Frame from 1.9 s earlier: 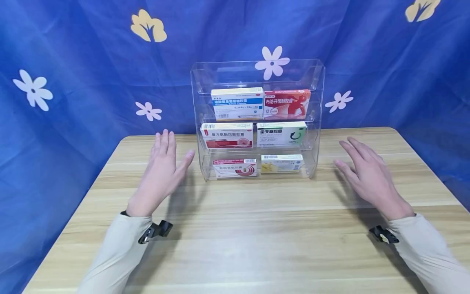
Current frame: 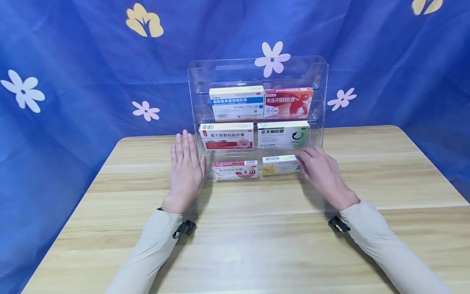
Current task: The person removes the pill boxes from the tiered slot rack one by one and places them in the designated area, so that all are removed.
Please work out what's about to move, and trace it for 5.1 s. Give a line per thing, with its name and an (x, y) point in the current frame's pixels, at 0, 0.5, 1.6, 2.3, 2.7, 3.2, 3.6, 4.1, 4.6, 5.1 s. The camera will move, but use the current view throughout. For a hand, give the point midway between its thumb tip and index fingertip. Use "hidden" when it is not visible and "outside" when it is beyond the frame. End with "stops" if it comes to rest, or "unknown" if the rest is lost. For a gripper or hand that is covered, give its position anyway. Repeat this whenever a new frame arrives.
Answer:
yellow and white pill box: (283, 165) (282, 166) (288, 175) (289, 187) (285, 189) (283, 189) (293, 192) stops
right hand: (284, 157) (285, 159) (290, 166) (289, 178) (282, 182) (276, 194) (261, 175) (244, 166) (240, 164) (247, 165)

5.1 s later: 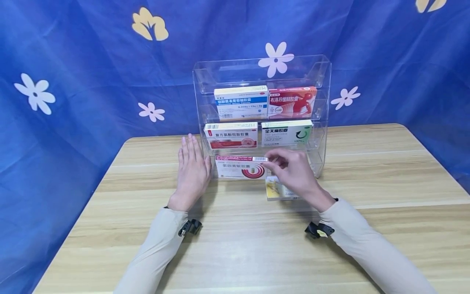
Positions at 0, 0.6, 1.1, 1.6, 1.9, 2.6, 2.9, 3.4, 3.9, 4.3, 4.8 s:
white pill box with magenta rings: (242, 167) (248, 189) stops
right hand: (252, 164) (256, 181) (254, 180) (254, 176) (240, 187) (239, 201) (238, 196) (279, 142) (295, 126) (294, 128) (292, 131)

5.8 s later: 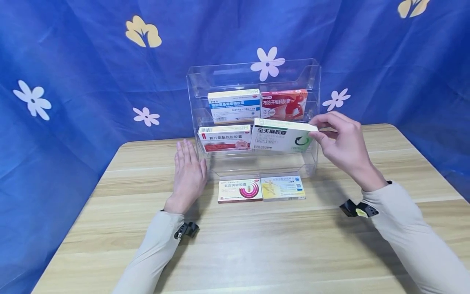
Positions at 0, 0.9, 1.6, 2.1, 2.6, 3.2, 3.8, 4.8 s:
green and white pill box: (283, 136) (292, 198) (294, 213) (292, 213) (292, 213) (288, 215) stops
right hand: (300, 129) (303, 186) (299, 199) (296, 199) (295, 195) (274, 162) (252, 143) (236, 136)

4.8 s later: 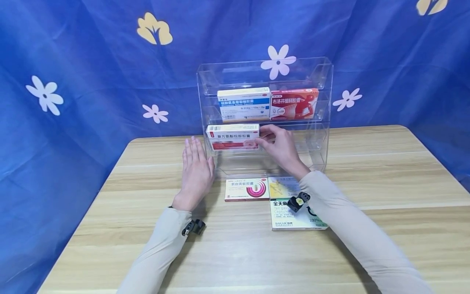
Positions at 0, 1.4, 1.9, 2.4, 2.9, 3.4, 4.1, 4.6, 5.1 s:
white pill box with red band: (234, 137) (244, 196) (242, 208) (243, 213) stops
red pill box: (294, 104) (294, 104) (294, 104) (294, 104) (294, 104) (294, 104) (295, 104) (307, 83) (301, 176)
right hand: (244, 135) (259, 193) (250, 199) (251, 200) (290, 142) (303, 89) (299, 92) (316, 73) (307, 163)

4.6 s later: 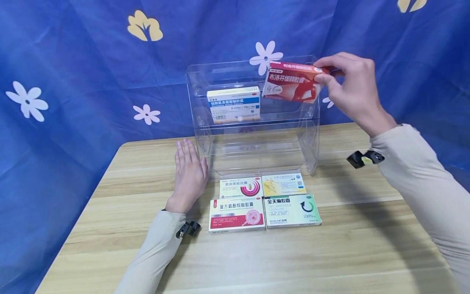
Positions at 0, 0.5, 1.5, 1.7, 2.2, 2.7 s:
red pill box: (295, 82) (291, 175) (296, 244) stops
right hand: (303, 72) (297, 161) (298, 225) (299, 221) (265, 121) (243, 93)

